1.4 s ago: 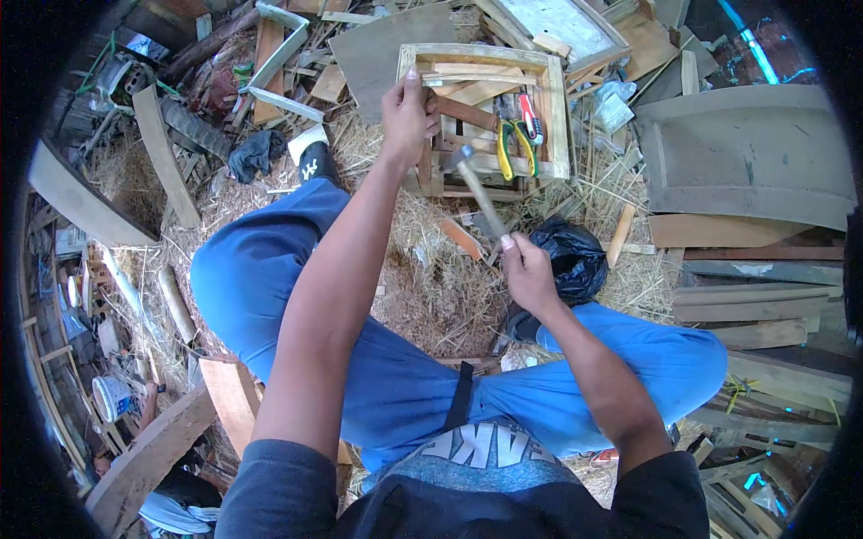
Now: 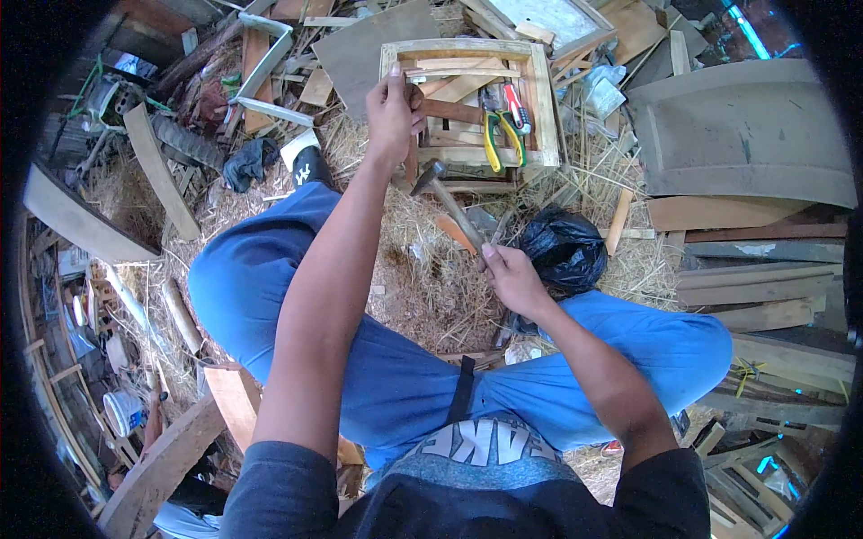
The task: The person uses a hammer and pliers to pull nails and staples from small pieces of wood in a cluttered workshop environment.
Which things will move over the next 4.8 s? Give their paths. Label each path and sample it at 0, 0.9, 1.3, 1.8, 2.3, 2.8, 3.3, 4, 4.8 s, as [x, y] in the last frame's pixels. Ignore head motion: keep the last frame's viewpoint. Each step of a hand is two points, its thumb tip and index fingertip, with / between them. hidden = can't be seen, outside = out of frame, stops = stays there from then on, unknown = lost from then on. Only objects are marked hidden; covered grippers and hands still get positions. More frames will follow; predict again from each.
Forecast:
hammer with wooden handle: [454, 212] [483, 189] [466, 203] [487, 98] [478, 109] [475, 122] stops
yellow and green pliers: [500, 132] [500, 132] [500, 132] [500, 132] [500, 132] [500, 132] [546, 62] [466, 143] [467, 161]
reddish wood piece with attached pale strip: [413, 132] [415, 131] [414, 126] [351, 103] [278, 71] [291, 47] [308, 40] [296, 38] [298, 42]
left hand: [399, 61]/[413, 83] [396, 61]/[411, 87] [398, 61]/[412, 85] [276, 51]/[324, 61] [202, 61]/[228, 38] [209, 38]/[233, 19] [233, 35]/[254, 18] [241, 27]/[264, 5] [255, 23]/[271, 8]
right hand: [484, 242]/[485, 266] [502, 224]/[488, 254] [490, 232]/[484, 261] [509, 138]/[510, 133] [513, 119]/[518, 115] [507, 125]/[524, 127] [588, 78]/[564, 68] [513, 150]/[468, 143] [514, 163]/[425, 150]

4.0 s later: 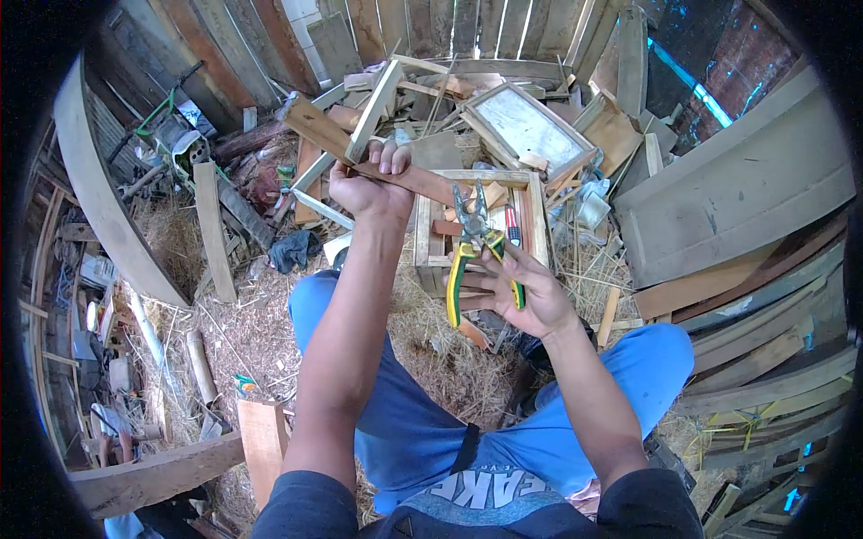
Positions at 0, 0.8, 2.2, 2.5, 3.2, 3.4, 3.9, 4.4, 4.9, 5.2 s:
yellow and green pliers: [480, 251] [480, 263] [487, 273] [489, 271] [483, 271] [482, 275] [511, 242] [501, 240] stops
reddish wood piece with attached pale strip: [378, 164] [380, 168] [401, 176] [404, 179] [407, 179] [420, 188] [399, 190] [392, 178] [396, 173] [394, 170]
left hand: [341, 144]/[360, 134] [351, 145]/[367, 140] [357, 135]/[397, 136] [382, 141]/[413, 146] [383, 143]/[414, 144] [382, 145]/[411, 151] [343, 145]/[368, 147] [346, 137]/[374, 139] [347, 130]/[377, 132] [347, 131]/[377, 131]
right hand: [509, 252]/[482, 248] [508, 259]/[455, 252] [489, 269]/[453, 285] [470, 282]/[477, 299] [458, 284]/[471, 294] [467, 281]/[482, 279] [492, 249]/[499, 249] [486, 225]/[488, 236] [501, 216]/[493, 227] [508, 215]/[498, 227]

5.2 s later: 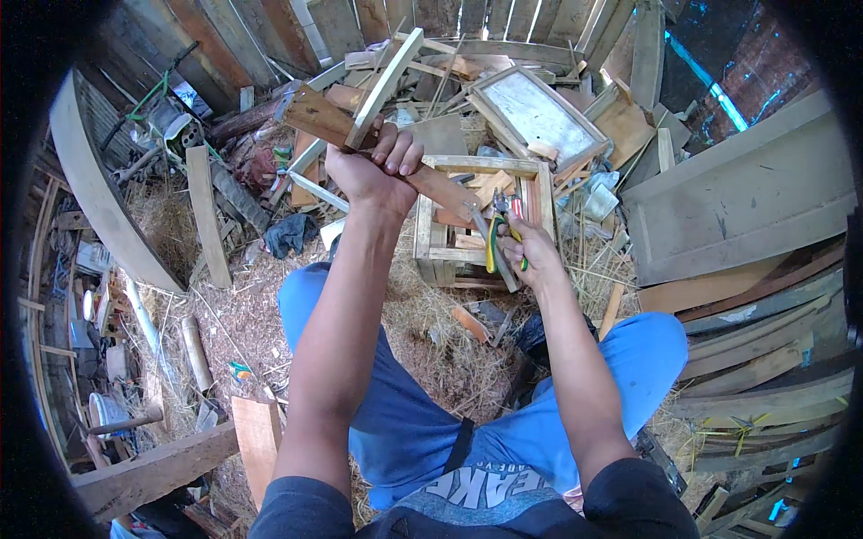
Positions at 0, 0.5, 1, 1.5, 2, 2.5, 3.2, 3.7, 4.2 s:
yellow and green pliers: [503, 229] [509, 226] [528, 222] [498, 263] [499, 263] [536, 239] [538, 226] [535, 228] [523, 237]
reddish wood piece with attached pale strip: [394, 159] [386, 164] [389, 165] [401, 166] [401, 164] [438, 163] [468, 174] [462, 172] [446, 170]
left hand: [342, 115]/[375, 117] [342, 123]/[365, 127] [347, 132]/[364, 138] [348, 120]/[379, 121] [346, 124]/[379, 124] [370, 125]/[401, 131] [426, 126]/[414, 127] [445, 120]/[418, 100] [410, 115]/[395, 106]
right hand: [514, 207]/[503, 220] [515, 214]/[508, 214] [547, 223]/[529, 200] [511, 259]/[481, 237] [510, 257]/[476, 244] [551, 227]/[527, 214] [516, 216]/[526, 194] [514, 221]/[519, 202] [502, 233]/[504, 217]

